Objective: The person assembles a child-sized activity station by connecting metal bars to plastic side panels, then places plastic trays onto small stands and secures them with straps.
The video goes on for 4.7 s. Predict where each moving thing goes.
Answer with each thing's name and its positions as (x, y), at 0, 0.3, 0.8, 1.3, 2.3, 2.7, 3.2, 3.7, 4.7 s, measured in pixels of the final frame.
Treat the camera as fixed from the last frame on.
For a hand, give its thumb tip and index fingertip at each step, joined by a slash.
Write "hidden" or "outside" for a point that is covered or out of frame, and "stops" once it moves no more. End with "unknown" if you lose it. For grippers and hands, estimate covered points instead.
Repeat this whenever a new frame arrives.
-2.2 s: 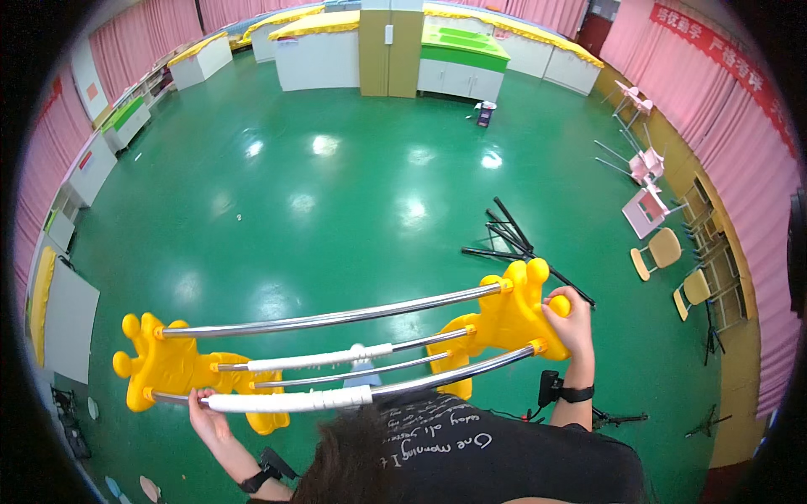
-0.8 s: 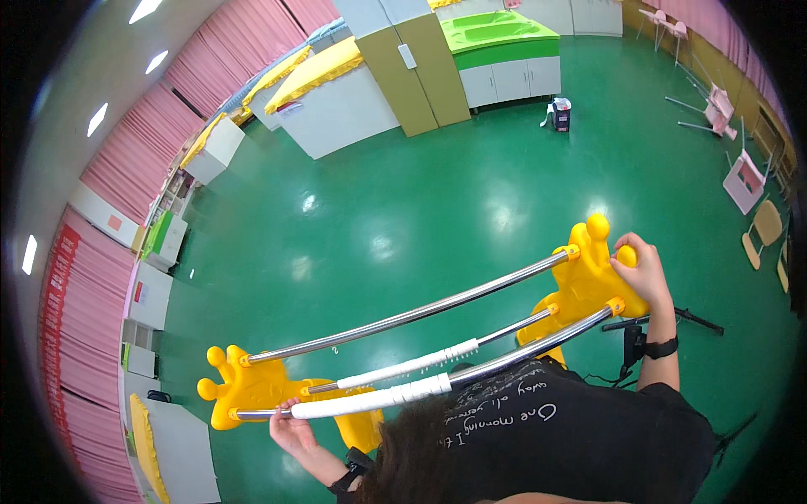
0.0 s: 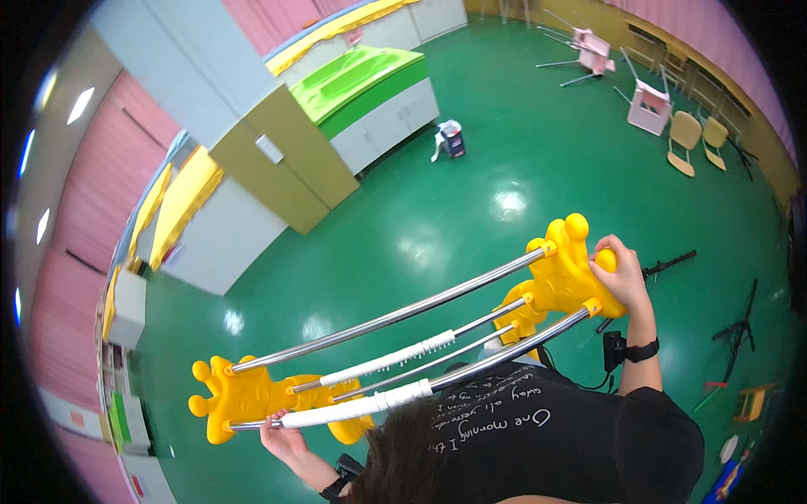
yellow giraffe rack with metal bars: (397, 355) (403, 321) (425, 312) (449, 288) (504, 282) (516, 275) (526, 263) (504, 244) (477, 273)
left hand: (266, 419)/(269, 416) (265, 361)/(269, 358) (266, 333)/(272, 328) (297, 280)/(302, 277) (395, 243)/(397, 244) (416, 227)/(420, 231) (421, 211)/(426, 214) (391, 213)/(397, 215) (356, 244)/(367, 242)
right hand: (596, 263)/(602, 251) (616, 287)/(624, 279) (645, 280)/(653, 274) (668, 318)/(677, 314) (707, 364)/(713, 363) (715, 367)/(720, 366) (725, 342)/(730, 339) (710, 287)/(717, 283) (656, 287)/(660, 284)

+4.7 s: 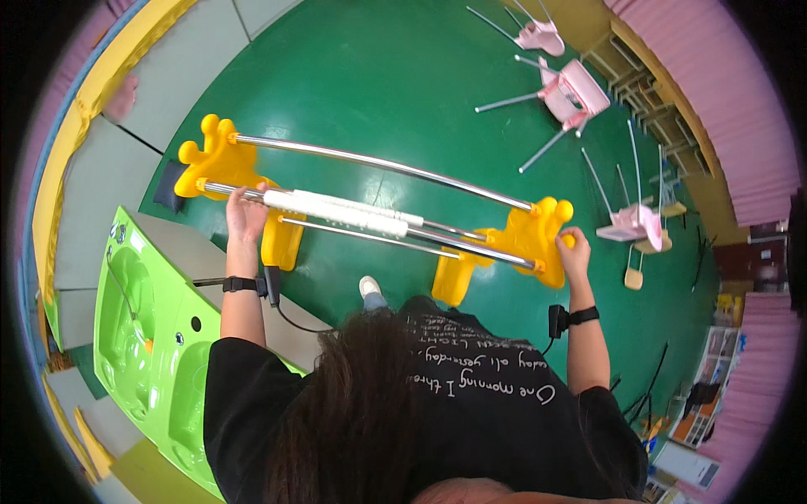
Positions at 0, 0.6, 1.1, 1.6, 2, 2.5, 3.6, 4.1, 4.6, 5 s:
yellow giraffe rack with metal bars: (376, 214) (364, 185) (336, 184) (316, 202) (333, 189) (319, 197) (386, 191) (382, 188) (376, 173) (346, 145)
left hand: (244, 187)/(255, 183) (287, 221)/(275, 202) (367, 249)/(369, 234) (396, 273)/(366, 248) (420, 249)/(372, 226) (402, 267)/(378, 235) (405, 290)/(415, 252) (393, 282)/(391, 241) (385, 264)/(378, 224) (347, 222)/(343, 185)
right hand: (560, 237)/(565, 235) (528, 205)/(532, 196) (467, 207)/(471, 182) (427, 268)/(419, 238) (472, 249)/(451, 228) (454, 247)/(446, 246) (474, 310)/(469, 304) (455, 308)/(452, 291) (446, 285)/(442, 271) (405, 240)/(406, 227)

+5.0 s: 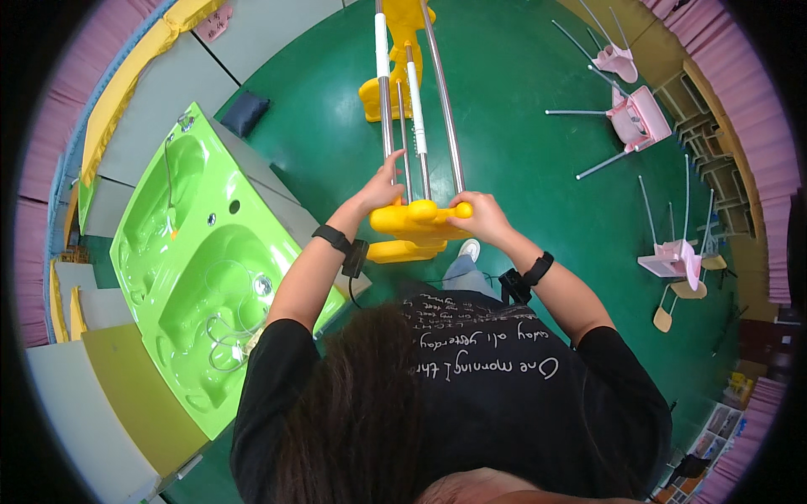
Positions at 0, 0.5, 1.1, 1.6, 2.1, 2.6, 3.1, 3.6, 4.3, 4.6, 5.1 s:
yellow giraffe rack with metal bars: (414, 116) (391, 114) (406, 114) (341, 150) (317, 225) (343, 222) (347, 262) (312, 287) (378, 216) (414, 232) (486, 169)
left hand: (400, 189)/(404, 154) (359, 191)/(366, 159) (384, 180)/(388, 148) (297, 275)/(300, 234) (327, 353)/(315, 321) (377, 308)/(360, 296) (380, 307)/(383, 309) (347, 346)/(352, 347) (364, 290)/(353, 296) (398, 290)/(389, 285) (466, 199)/(454, 196)
right hand: (452, 219)/(455, 207) (401, 221)/(407, 209) (426, 206)/(432, 193) (424, 224)/(425, 211) (467, 217)/(467, 213) (416, 196)/(412, 197) (365, 191)/(363, 193) (328, 202)/(330, 210) (493, 135)/(474, 147) (538, 176)/(524, 184) (620, 154)/(604, 159)

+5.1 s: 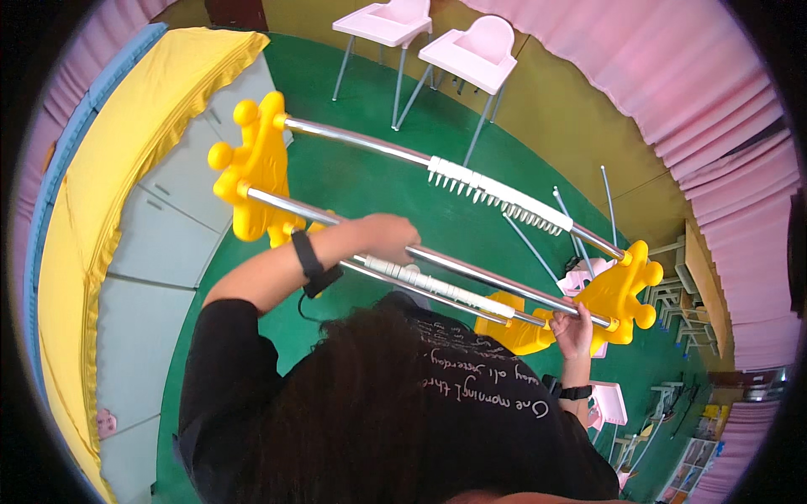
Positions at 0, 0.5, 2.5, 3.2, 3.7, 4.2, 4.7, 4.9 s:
yellow giraffe rack with metal bars: (448, 246) (452, 221) (434, 222) (345, 232) (338, 235) (333, 233) (338, 230) (337, 214)
left hand: (409, 260)/(403, 251) (408, 228)/(404, 220) (352, 222)/(351, 213) (265, 235)/(264, 230) (264, 230)/(267, 206) (270, 204)/(266, 208) (276, 204)/(278, 204) (269, 182)/(270, 184)
right hand: (584, 303)/(566, 298) (580, 279)/(560, 275) (545, 260)/(520, 254) (565, 245)/(565, 237) (508, 265)/(511, 254) (493, 261)/(498, 252) (505, 267)/(511, 259) (498, 251)/(503, 242)

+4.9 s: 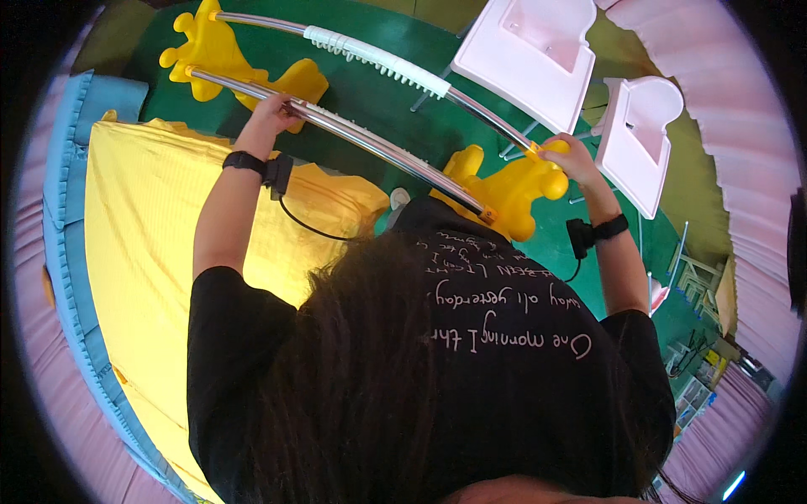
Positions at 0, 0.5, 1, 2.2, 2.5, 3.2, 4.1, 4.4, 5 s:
yellow giraffe rack with metal bars: (368, 116) (343, 84) (395, 83) (372, 47) (389, 41) (346, 30) (369, 44) (374, 50) (396, 49)
left hand: (290, 95)/(291, 97) (266, 62)/(266, 58) (399, 180)/(389, 162) (324, 71)/(327, 75) (360, 57)/(363, 61) (419, 113)/(429, 123) (349, 51)/(346, 60) (338, 35)/(339, 49) (305, 5)/(302, 9)
right hand: (542, 153)/(546, 146) (491, 103)/(499, 107) (492, 162)/(491, 151) (403, 65)/(400, 70) (434, 53)/(427, 61) (481, 82)/(479, 93) (529, 112)/(518, 112) (542, 142)/(535, 140) (602, 220)/(587, 215)

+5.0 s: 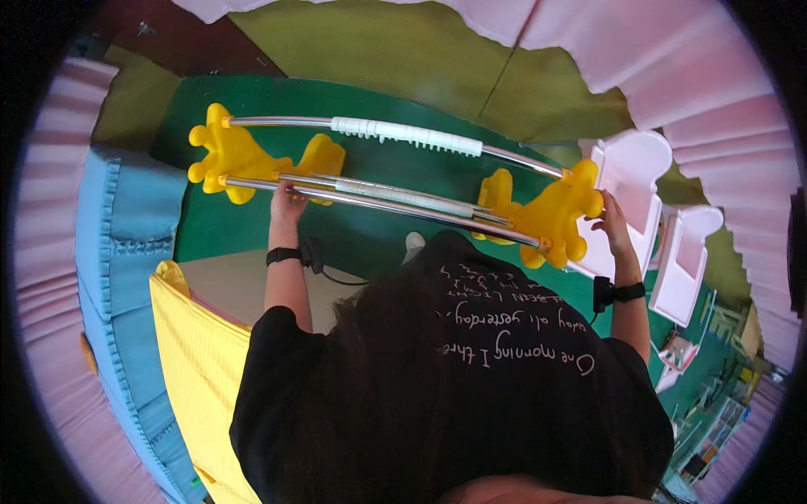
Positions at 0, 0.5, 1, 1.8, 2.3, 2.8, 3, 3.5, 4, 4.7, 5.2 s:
yellow giraffe rack with metal bars: (397, 183) (401, 191) (429, 223) (439, 219) (442, 215) (445, 209) (443, 215) (438, 227) (443, 220) (442, 203) (473, 182)
left hand: (288, 181)/(289, 185) (222, 184)/(207, 192) (226, 158)/(214, 161) (213, 147)/(216, 152) (197, 144)/(205, 147) (219, 108)/(225, 112) (236, 105)/(241, 111) (216, 147)/(222, 152) (216, 148)/(224, 152) (216, 128)/(217, 133) (263, 124)/(235, 109)
right hand: (605, 197)/(594, 196) (584, 242)/(589, 232) (619, 247)/(624, 249) (621, 255)/(627, 253) (626, 252)/(632, 249) (629, 270)/(636, 269) (629, 276)/(636, 274) (627, 262)/(633, 259) (626, 259)/(631, 256) (622, 222)/(630, 229) (608, 245)/(623, 247)

